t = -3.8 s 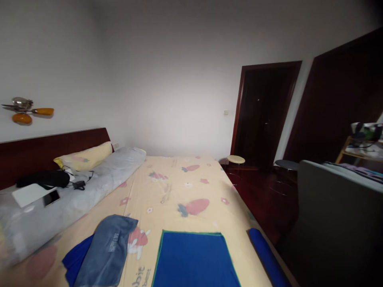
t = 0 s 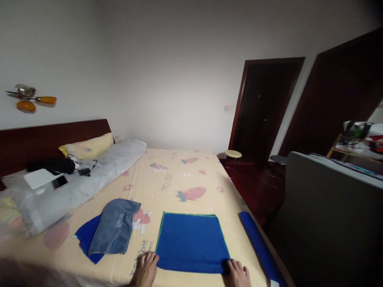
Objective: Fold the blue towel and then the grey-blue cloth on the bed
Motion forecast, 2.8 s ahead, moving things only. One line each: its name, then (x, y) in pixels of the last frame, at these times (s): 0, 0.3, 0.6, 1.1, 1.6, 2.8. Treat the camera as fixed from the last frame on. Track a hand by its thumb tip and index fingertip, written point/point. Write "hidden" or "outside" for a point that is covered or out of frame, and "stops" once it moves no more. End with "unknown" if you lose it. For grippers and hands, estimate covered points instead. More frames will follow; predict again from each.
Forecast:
blue towel with green trim: (192, 242) (192, 245) (192, 247) (192, 248) (192, 248) (191, 251)
left hand: (152, 267)/(159, 263) (150, 267)/(156, 266) (149, 265)/(155, 259) (180, 278)/(183, 265) (151, 273)/(157, 260) (166, 276)/(170, 260)
right hand: (228, 272)/(224, 265) (232, 272)/(230, 274) (233, 270)/(231, 265) (196, 277)/(191, 268) unknown

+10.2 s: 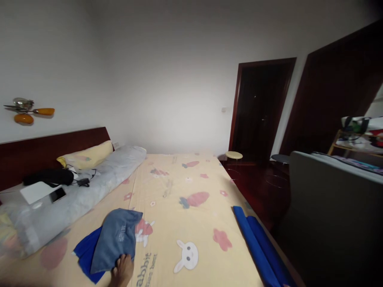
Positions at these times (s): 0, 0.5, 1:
grey-blue cloth: hidden (164, 257) (180, 264)

